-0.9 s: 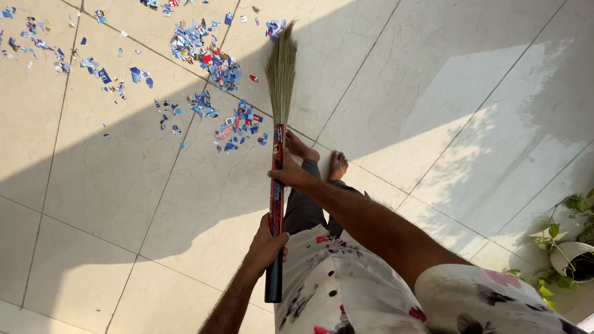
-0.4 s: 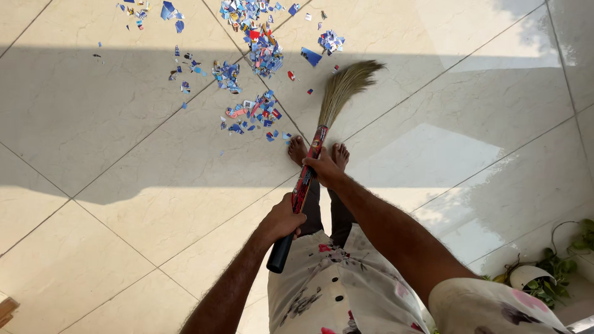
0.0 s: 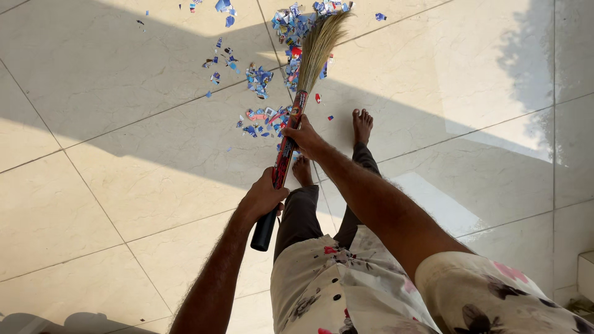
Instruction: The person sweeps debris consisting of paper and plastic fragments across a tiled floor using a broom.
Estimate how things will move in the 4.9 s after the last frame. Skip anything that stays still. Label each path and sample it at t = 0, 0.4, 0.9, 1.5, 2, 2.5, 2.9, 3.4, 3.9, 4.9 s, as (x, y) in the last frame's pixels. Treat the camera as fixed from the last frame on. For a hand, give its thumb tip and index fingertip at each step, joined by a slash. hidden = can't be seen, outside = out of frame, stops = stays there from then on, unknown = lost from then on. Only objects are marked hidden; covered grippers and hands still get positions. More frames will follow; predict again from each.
grass broom with red and black handle: (294, 122) (321, 98) (340, 134) (383, 148) (382, 110) (348, 200) (334, 93) (312, 57) (302, 122) (242, 144)
pile of colorful paper and plastic scraps: (288, 51) (284, 21) (302, 48) (308, 71) (329, 21) (313, 42) (299, 0) outside stops
left hand: (287, 192)/(279, 175) (364, 179)/(339, 163) (436, 170)/(417, 170) (463, 161)/(446, 162) (472, 154)/(441, 149) (421, 205)/(409, 208) (416, 98)/(400, 107) (405, 78)/(382, 88) (360, 106)/(354, 119) (289, 104)/(297, 105)
right hand: (284, 131)/(293, 118) (316, 120)/(322, 88) (354, 151)/(336, 118) (388, 153)/(373, 141) (389, 122)/(374, 91) (358, 206)/(336, 184) (350, 106)/(334, 91) (331, 76)/(313, 49) (315, 135)/(298, 123) (251, 150)/(238, 145)

